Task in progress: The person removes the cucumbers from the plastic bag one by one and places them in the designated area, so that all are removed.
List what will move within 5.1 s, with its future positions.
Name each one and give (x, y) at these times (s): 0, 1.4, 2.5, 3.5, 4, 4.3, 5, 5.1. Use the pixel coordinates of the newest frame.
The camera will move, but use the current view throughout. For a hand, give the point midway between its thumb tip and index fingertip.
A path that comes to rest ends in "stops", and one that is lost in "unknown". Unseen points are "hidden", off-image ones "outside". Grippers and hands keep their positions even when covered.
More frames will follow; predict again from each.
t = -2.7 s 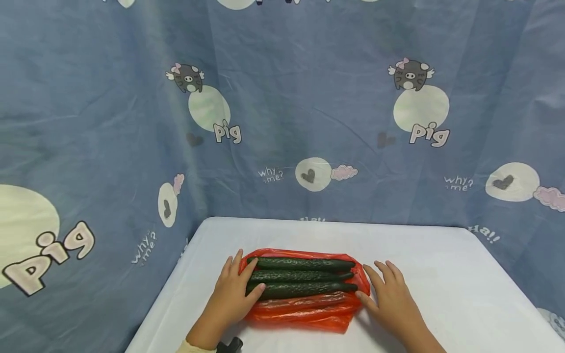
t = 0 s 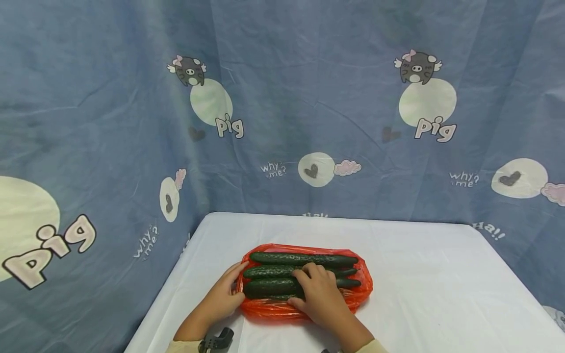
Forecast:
green cucumber: (298, 286) (298, 287) (300, 277) (336, 264) (350, 262) (362, 258) (380, 254) (384, 254)
right hand: (281, 286) (284, 286) (284, 277) (319, 264) (331, 261) (342, 259) (361, 254) (365, 255)

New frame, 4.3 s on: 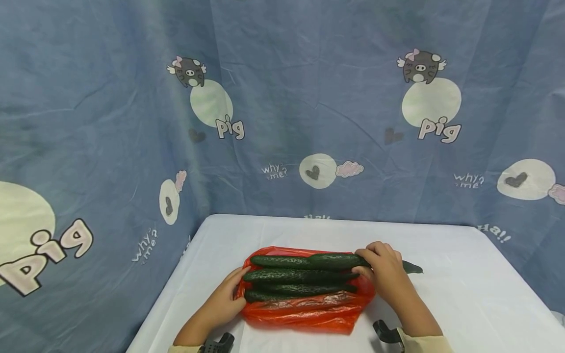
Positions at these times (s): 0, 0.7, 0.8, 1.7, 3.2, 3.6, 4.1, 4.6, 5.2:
green cucumber: (365, 262) (383, 257) (388, 258) (412, 259) (420, 272) stops
right hand: (345, 262) (364, 258) (368, 258) (391, 258) (396, 272) (394, 270) (390, 263) (375, 257) (341, 262)

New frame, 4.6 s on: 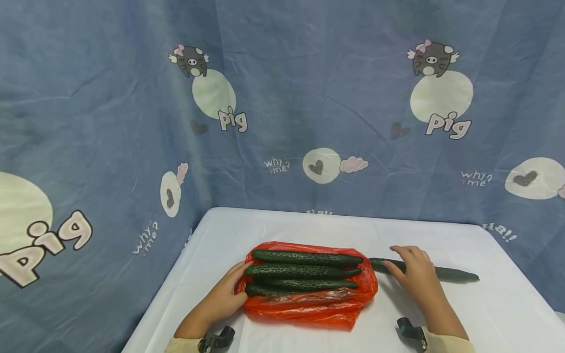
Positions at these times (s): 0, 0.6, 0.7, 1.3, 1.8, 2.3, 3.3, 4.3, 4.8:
right hand: (378, 254) (343, 258) (336, 259) (303, 266) (289, 272) (284, 273) (285, 271) (282, 265) (290, 264)

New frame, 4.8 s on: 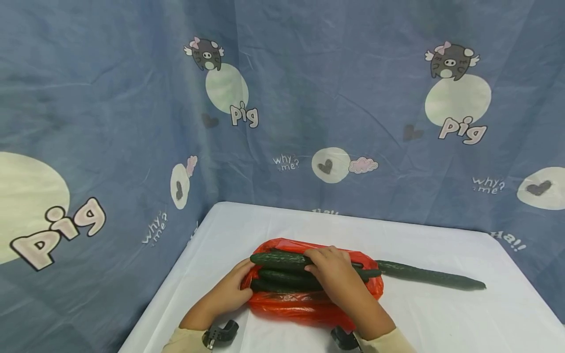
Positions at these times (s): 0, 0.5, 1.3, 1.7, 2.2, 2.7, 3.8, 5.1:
green cucumber with thin stem: (317, 264) (342, 267) (400, 275) (430, 283) (449, 291) (458, 291) (454, 293) (459, 303)
right hand: (296, 262) (325, 263) (383, 277) (402, 283) (415, 287) (424, 288) (415, 285) (336, 260)

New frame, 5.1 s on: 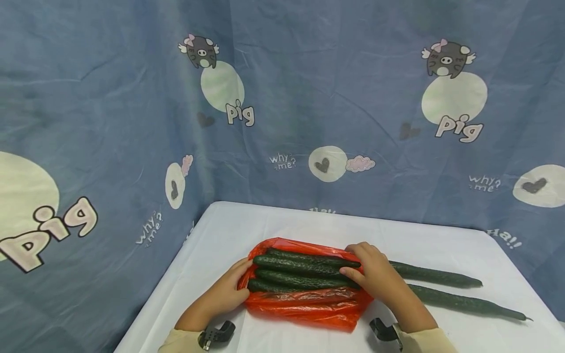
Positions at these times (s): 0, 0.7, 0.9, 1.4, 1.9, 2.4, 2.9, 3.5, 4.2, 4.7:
right hand: (333, 259) (304, 261) (296, 262) (288, 262) (281, 267) stops

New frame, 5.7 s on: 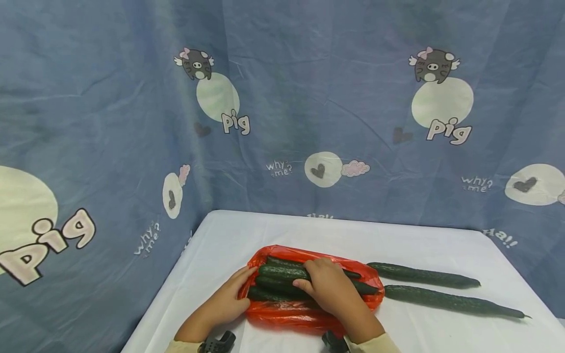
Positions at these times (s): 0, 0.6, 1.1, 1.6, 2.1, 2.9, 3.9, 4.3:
green cucumber: (318, 277) (317, 278) (317, 281) (315, 284) (327, 290) (365, 300) (402, 305) (410, 308)
right hand: (291, 279) (292, 279) (293, 282) (289, 282) (303, 287) (334, 296) (367, 300) (373, 302)

